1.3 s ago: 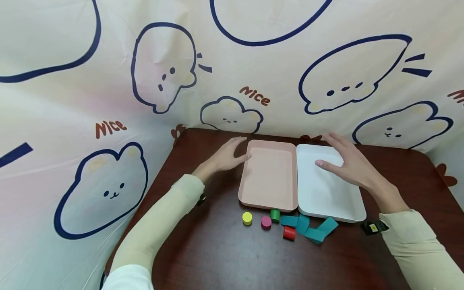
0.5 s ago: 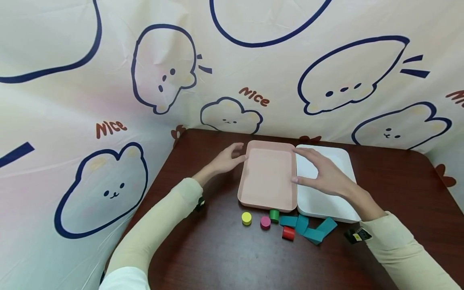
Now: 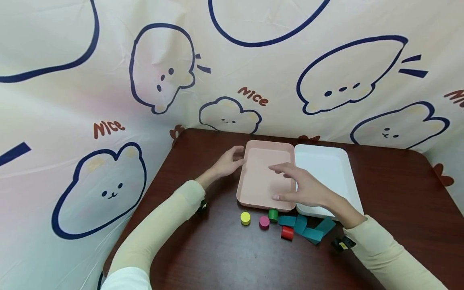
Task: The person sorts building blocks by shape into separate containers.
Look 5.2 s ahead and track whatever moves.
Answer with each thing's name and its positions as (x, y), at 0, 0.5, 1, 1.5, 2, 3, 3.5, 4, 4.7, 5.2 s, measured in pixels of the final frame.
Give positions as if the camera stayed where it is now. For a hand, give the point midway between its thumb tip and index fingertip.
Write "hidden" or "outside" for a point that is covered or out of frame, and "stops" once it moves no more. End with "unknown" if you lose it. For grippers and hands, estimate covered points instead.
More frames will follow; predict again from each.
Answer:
right hand: (266, 182) (249, 196) (241, 209) (238, 219) (239, 224) (240, 221) (241, 224) (240, 226) (239, 226) (241, 215)

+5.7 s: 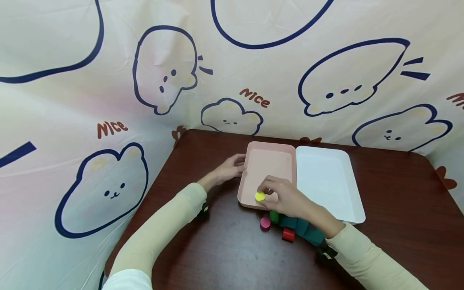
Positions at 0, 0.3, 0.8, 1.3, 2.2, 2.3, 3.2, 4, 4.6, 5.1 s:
yellow cylinder block: (260, 197) (268, 189) (277, 187) (278, 190) (279, 195) stops
right hand: (254, 200) (262, 193) (271, 189) (273, 192) (273, 193) (273, 192) (258, 203) (253, 217) (253, 224) (253, 225)

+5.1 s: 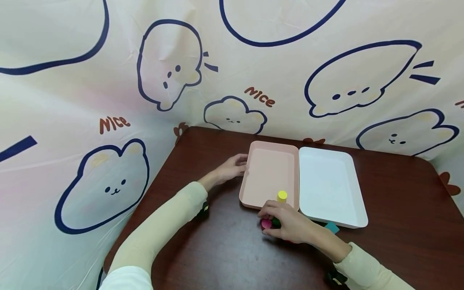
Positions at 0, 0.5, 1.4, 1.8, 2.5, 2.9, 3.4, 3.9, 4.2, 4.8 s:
pink cylinder block: (266, 224) (267, 225) (265, 227) (262, 227) (262, 217) (264, 213) (266, 206) (271, 201) stops
right hand: (255, 226) (256, 226) (255, 228) (254, 227) (254, 217) (256, 212) (259, 206) (264, 202) stops

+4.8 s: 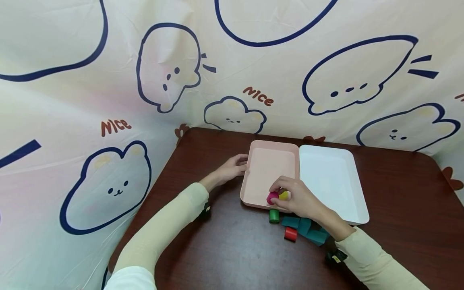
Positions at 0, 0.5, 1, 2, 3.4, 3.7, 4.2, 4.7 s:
right hand: (266, 198) (266, 199) (267, 198) (271, 210) (279, 231) (279, 238) (279, 242) (278, 242)

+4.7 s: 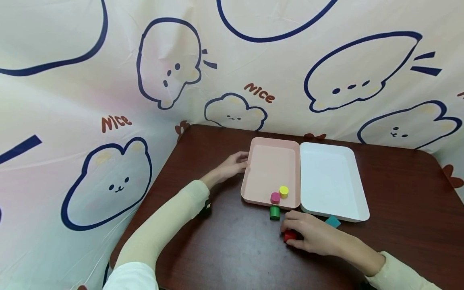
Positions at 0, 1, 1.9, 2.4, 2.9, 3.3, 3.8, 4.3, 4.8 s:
red cylinder block: (290, 237) (289, 238) (287, 226) (289, 208) (293, 194) (292, 188) (287, 181) (287, 179) (286, 177)
right hand: (279, 239) (277, 242) (276, 228) (280, 211) (284, 196) (284, 188) (279, 182) (278, 179) (279, 177)

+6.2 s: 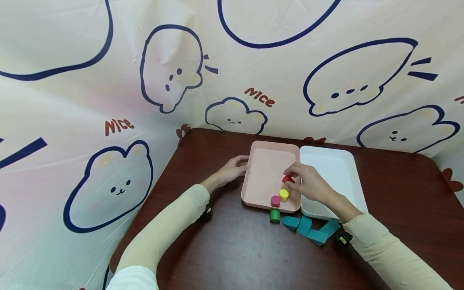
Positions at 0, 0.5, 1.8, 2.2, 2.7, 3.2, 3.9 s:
right hand: (280, 181) (281, 181) (272, 199) (269, 209) (268, 219) (271, 222) (270, 224)

